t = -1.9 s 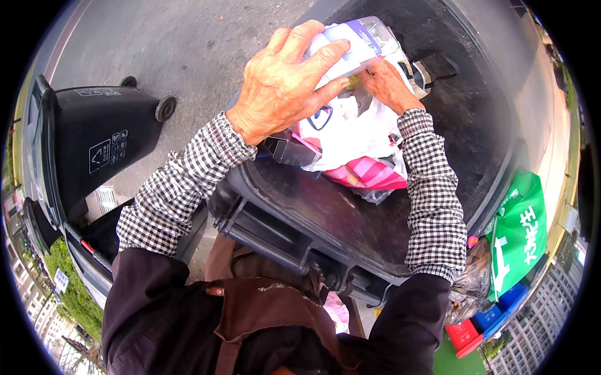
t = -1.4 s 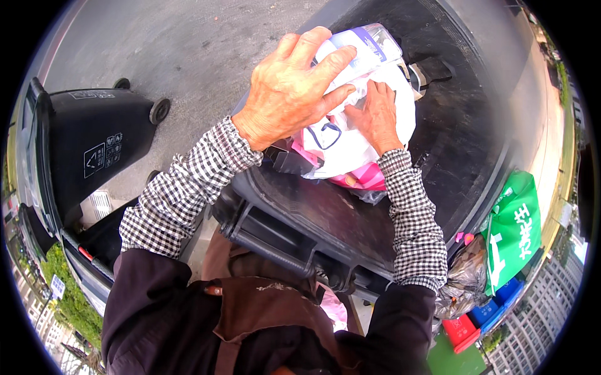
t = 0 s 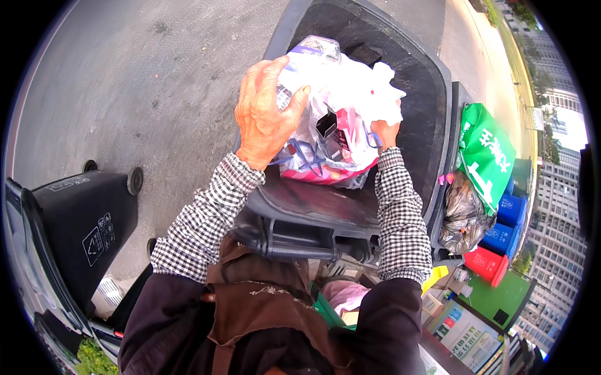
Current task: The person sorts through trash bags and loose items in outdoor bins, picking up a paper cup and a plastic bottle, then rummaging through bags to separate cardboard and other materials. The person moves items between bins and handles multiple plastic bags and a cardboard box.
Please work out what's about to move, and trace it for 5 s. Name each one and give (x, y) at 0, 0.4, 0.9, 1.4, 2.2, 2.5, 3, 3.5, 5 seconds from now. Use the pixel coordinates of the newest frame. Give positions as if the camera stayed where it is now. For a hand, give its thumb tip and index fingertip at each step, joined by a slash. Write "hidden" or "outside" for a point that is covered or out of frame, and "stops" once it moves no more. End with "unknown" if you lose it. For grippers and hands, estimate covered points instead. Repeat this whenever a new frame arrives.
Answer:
clear plastic bottle with white and purple label: (306, 62) (309, 66) (317, 90) (293, 114) hidden hidden hidden hidden (366, 224)
white plastic trash bag: (349, 108) (369, 120) (387, 137) (334, 106) (294, 93) (292, 103) (304, 127) (308, 126) (392, 157)
clear plastic clamshell container with yellow scraps: hidden (380, 154) (380, 154) (349, 131) (301, 100) (314, 117) (371, 113) (386, 109) (375, 328)
left hand: (299, 89)/(284, 59) (299, 85)/(287, 59) (307, 104)/(306, 66) (286, 99)/(337, 76) (243, 109)/(256, 103) (244, 140)/(247, 133) (256, 152)/(258, 147) (250, 140)/(257, 132) (378, 212)/(387, 200)
right hand: (368, 111)/(378, 96) (406, 144)/(412, 138) (420, 159)/(427, 151) (344, 117)/(343, 102) (305, 108)/(315, 91) (325, 123)/(333, 108) (391, 136)/(394, 129) (409, 136)/(411, 126) (364, 350)/(365, 345)

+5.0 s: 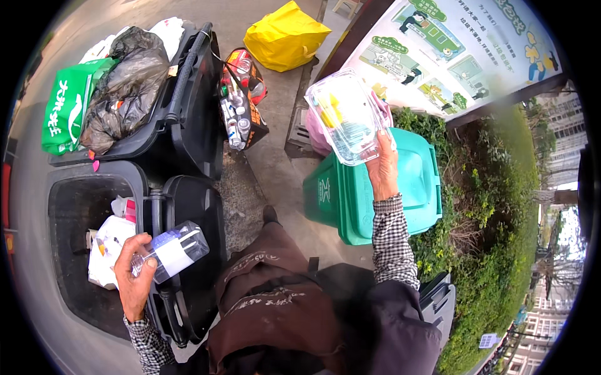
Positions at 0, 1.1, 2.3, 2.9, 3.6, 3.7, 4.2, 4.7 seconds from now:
clear plastic bottle with white and purple label: (173, 252) (221, 185) (260, 132) (241, 128) (245, 122) (251, 113) hidden hidden
clear plastic clamshell container with yellow scraps: (346, 116) (408, 164) hidden hidden hidden hidden hidden hidden
left hand: (151, 261)/(144, 239) (198, 192)/(203, 191) (253, 142)/(246, 148) (238, 137)/(227, 137) (258, 132)/(244, 122) (265, 124)/(251, 115) (240, 198)/(227, 179) (174, 339)/(162, 342)
right hand: (379, 133)/(374, 125) (451, 168)/(452, 167) (275, 89)/(276, 82) (256, 114)/(263, 116) (259, 116)/(261, 116) (267, 110)/(268, 108) (268, 139)/(265, 139) (176, 207)/(169, 211)

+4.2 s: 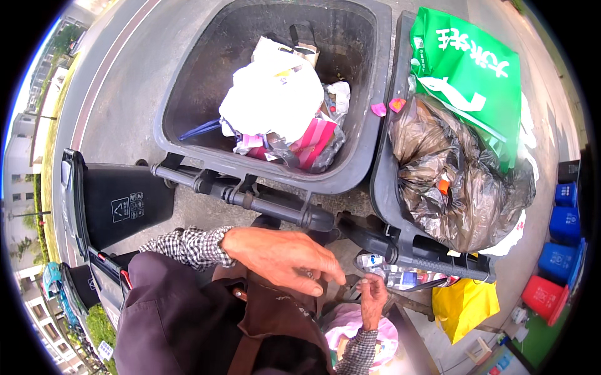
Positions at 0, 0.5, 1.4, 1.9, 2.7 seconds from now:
white plastic trash bag: (274, 98) (274, 98) (330, 117) (335, 128) (321, 139)
left hand: (316, 289)/(338, 276) (196, 125)/(195, 110) (199, 140)/(198, 128) (201, 141)/(200, 129) (206, 143)/(204, 133)
right hand: (368, 283)/(368, 279) (331, 210)/(329, 199) (269, 123)/(284, 115) (346, 89)/(357, 86) (332, 106)/(351, 102)

